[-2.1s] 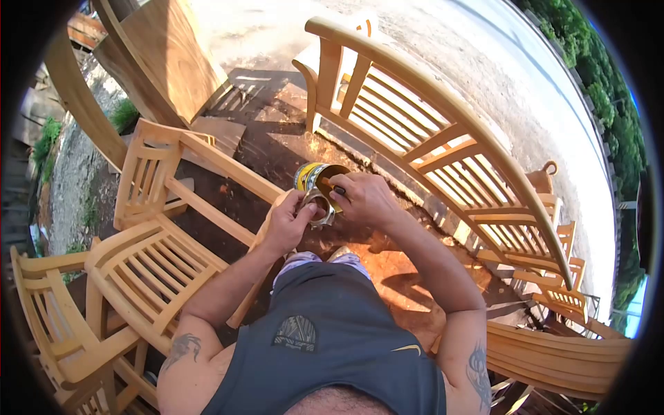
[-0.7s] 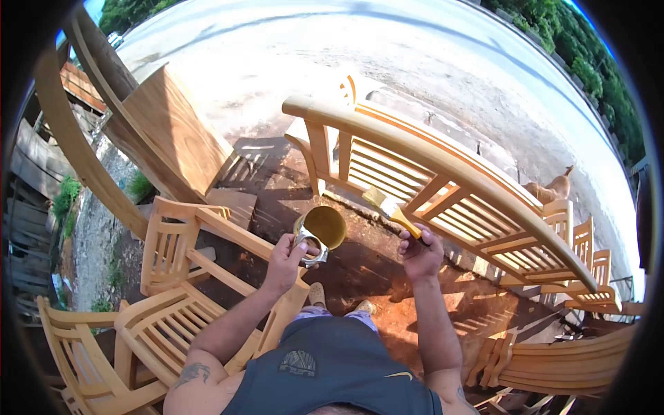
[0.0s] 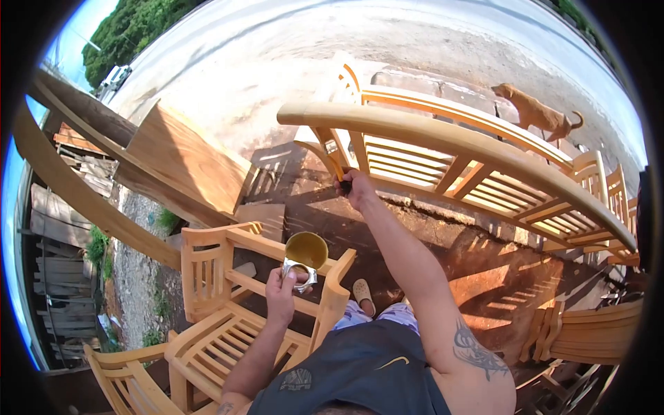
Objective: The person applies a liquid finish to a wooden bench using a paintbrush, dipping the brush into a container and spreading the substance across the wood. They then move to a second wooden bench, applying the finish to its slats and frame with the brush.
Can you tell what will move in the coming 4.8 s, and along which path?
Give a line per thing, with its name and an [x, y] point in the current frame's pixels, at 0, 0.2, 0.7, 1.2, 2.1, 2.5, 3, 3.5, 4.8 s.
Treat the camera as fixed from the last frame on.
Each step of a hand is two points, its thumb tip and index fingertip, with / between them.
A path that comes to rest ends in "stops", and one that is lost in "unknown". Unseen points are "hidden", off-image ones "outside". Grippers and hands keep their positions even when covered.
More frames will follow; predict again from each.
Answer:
yellow tin can with metal handle: [305, 254] [310, 252] [348, 249] [328, 254] [325, 255] [366, 250] [358, 254] [357, 251] [362, 249]
yellow-handled paintbrush: [336, 162] [348, 162] [469, 191] [411, 170] [446, 173] [554, 222] [433, 170] [527, 209] [479, 191]
left hand: [290, 272]/[294, 271] [295, 270]/[298, 269] [329, 264]/[332, 262] [310, 270]/[314, 269] [307, 270]/[309, 269] [346, 265]/[348, 262] [340, 269]/[339, 267] [337, 265]/[338, 265] [342, 265]/[344, 265]
right hand: [345, 175]/[337, 170] [355, 166]/[348, 161] [476, 196]/[469, 194] [413, 180]/[405, 178] [456, 183]/[451, 185] [547, 233]/[541, 231] [432, 185]/[419, 187] [526, 225]/[516, 221] [479, 202]/[468, 198]

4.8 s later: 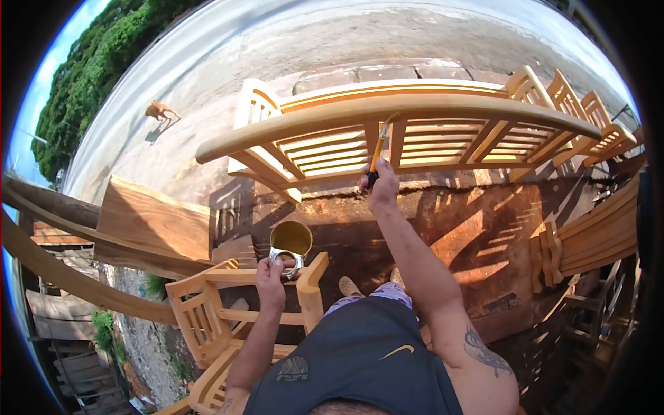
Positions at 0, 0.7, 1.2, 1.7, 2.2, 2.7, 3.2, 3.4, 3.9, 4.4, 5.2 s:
yellow tin can with metal handle: [290, 242] [275, 252] [290, 244] [308, 240] [340, 231] [353, 232] [357, 225] [356, 231] [342, 238] [330, 229] [335, 213]
yellow-handled paintbrush: [379, 148] [346, 143] [300, 150] [462, 142] [415, 140] [533, 151] [436, 202] [388, 225] [358, 222] [381, 204] [455, 186]
left hand: [277, 260]/[280, 260] [265, 268]/[268, 268] [277, 261]/[280, 261] [293, 254]/[296, 255] [324, 247]/[326, 248] [338, 247]/[339, 249] [344, 245]/[347, 241] [344, 252]/[348, 247] [330, 256]/[334, 252] [316, 245]/[321, 242] [314, 225]/[319, 226]
right hand: [383, 158]/[371, 160] [363, 152]/[355, 160] [302, 163]/[297, 175] [472, 147]/[469, 155] [425, 152]/[414, 158] [533, 164]/[525, 162] [464, 216]/[457, 203] [405, 233]/[401, 222] [366, 222]/[364, 215] [404, 190]/[401, 187] [462, 220]/[458, 204]

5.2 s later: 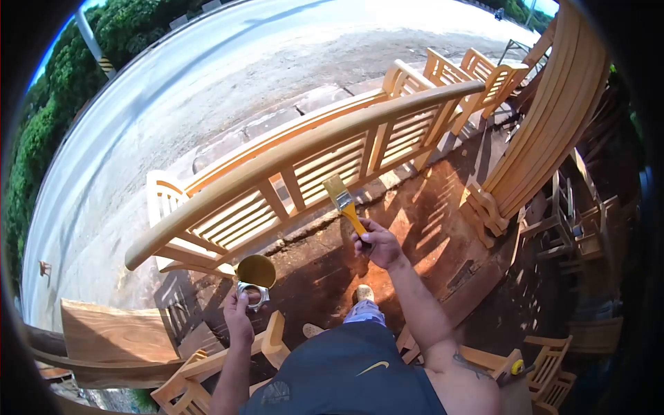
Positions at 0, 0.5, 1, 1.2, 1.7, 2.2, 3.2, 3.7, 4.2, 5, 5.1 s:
yellow tin can with metal handle: [255, 276] [294, 249] [306, 245] [310, 246] [311, 242] [302, 255] [301, 257] [311, 250] [307, 243] [386, 198] [391, 195]
yellow-handled paintbrush: [348, 209] [403, 148] [352, 162] [423, 129] [325, 173] [420, 137] [420, 134] [351, 159] [372, 149] [455, 117] [439, 117]
left hand: [242, 294]/[247, 293] [278, 267]/[281, 266] [293, 263]/[294, 263] [296, 264]/[298, 264] [300, 261]/[302, 262] [292, 274]/[295, 274] [292, 275]/[293, 275] [302, 267]/[304, 267] [295, 257]/[297, 257] [379, 211]/[379, 212] [385, 207]/[385, 209]
right hand: [366, 234]/[357, 222] [408, 162]/[406, 159] [367, 175]/[362, 173] [430, 143]/[427, 140] [339, 187]/[334, 185] [415, 151]/[413, 148] [420, 149]/[418, 146] [365, 168]/[359, 166] [376, 159]/[373, 154] [454, 126]/[453, 126] [441, 126]/[439, 125]

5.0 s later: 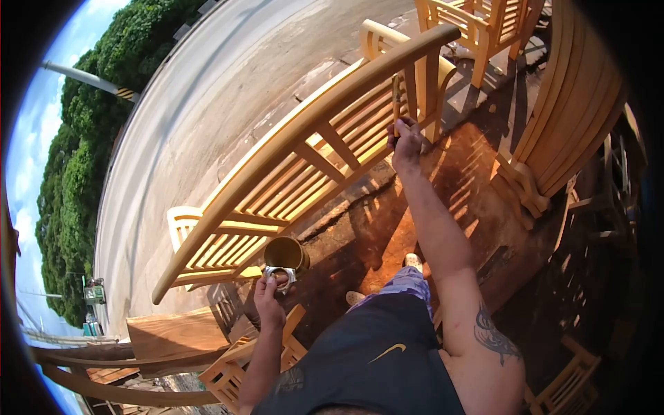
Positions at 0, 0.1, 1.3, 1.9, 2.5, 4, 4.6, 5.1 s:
yellow tin can with metal handle: [284, 258] [288, 255] [299, 248] [313, 242] [309, 238] [282, 233] [300, 219] [351, 186]
yellow-handled paintbrush: [396, 106] [365, 117] [366, 104] [285, 181] [340, 193] [303, 207] [375, 144] [457, 90]
left hand: [269, 278]/[274, 277] [274, 275]/[279, 274] [287, 270]/[292, 268] [299, 264]/[302, 261] [299, 257]/[306, 255] [274, 249]/[280, 246] [286, 236]/[292, 235] [333, 202]/[337, 202]
right hand: [396, 121]/[396, 120] [370, 131]/[368, 130] [385, 112]/[383, 110] [305, 186]/[304, 184] [368, 193]/[360, 183] [321, 198]/[310, 195] [398, 163]/[389, 152] [464, 106]/[464, 100]

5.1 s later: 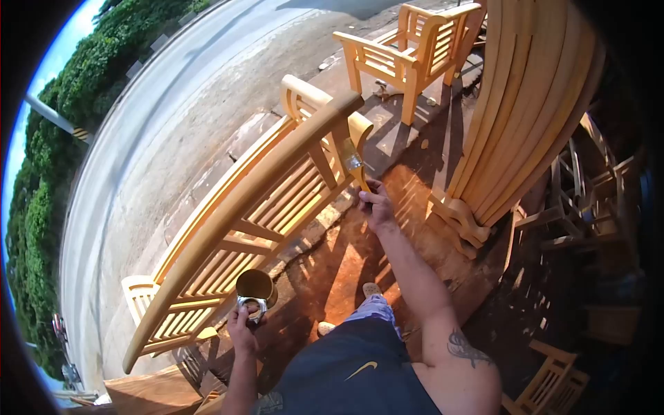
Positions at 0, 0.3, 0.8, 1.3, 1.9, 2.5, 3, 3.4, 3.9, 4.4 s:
yellow tin can with metal handle: [255, 289] [266, 289] [268, 292] [268, 290] [270, 292] [271, 290] [271, 295] [267, 304] stops
yellow-handled paintbrush: [357, 172] [371, 133] [372, 134] [364, 136] [349, 139] [301, 194] [259, 241] [346, 154] [277, 215] [293, 186]
left hand: [241, 307]/[245, 305] [250, 309]/[255, 306] [253, 311]/[257, 310] [253, 311]/[257, 310] [256, 310]/[259, 308] [258, 308]/[261, 306] [259, 315]/[262, 314] stops
right hand: [363, 191]/[365, 181] [379, 150]/[377, 149] [377, 151]/[374, 148] [369, 155]/[368, 152] [367, 150]/[362, 148] [327, 200]/[323, 195] [280, 244]/[275, 239] [350, 172]/[348, 165] [301, 217]/[294, 216] [300, 210]/[298, 202]

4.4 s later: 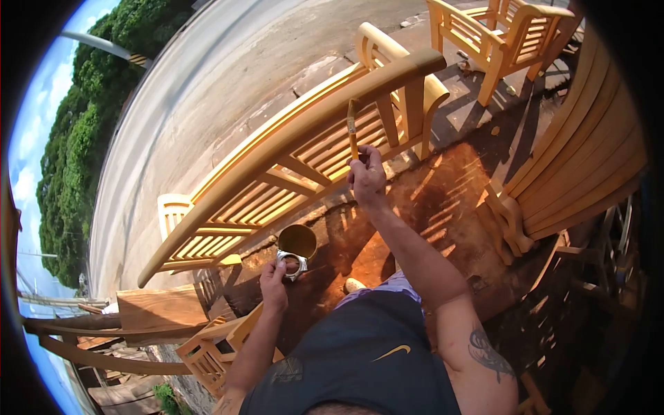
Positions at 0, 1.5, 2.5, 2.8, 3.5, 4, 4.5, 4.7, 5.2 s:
yellow tin can with metal handle: [296, 246] [261, 259] [261, 259] [269, 253] [292, 243] [296, 247] [284, 264] [275, 277] [240, 321]
yellow-handled paintbrush: [353, 133] [295, 171] [341, 139] [467, 84] [386, 99] [426, 162] [304, 239] [277, 275] [231, 322]
left hand: [280, 262]/[285, 263] [248, 273]/[252, 273] [249, 273]/[253, 273] [256, 267]/[260, 268] [276, 259]/[282, 258] [283, 262]/[290, 263] [279, 281]/[284, 278] [273, 294]/[277, 290] [242, 332]/[244, 328]
right hand: [355, 160]/[355, 151] [313, 182]/[310, 174] [364, 150]/[358, 144] [478, 96]/[475, 90] [406, 102]/[403, 104] [445, 177]/[441, 170] [323, 249]/[317, 233] [287, 276]/[282, 266] [236, 322]/[228, 318]

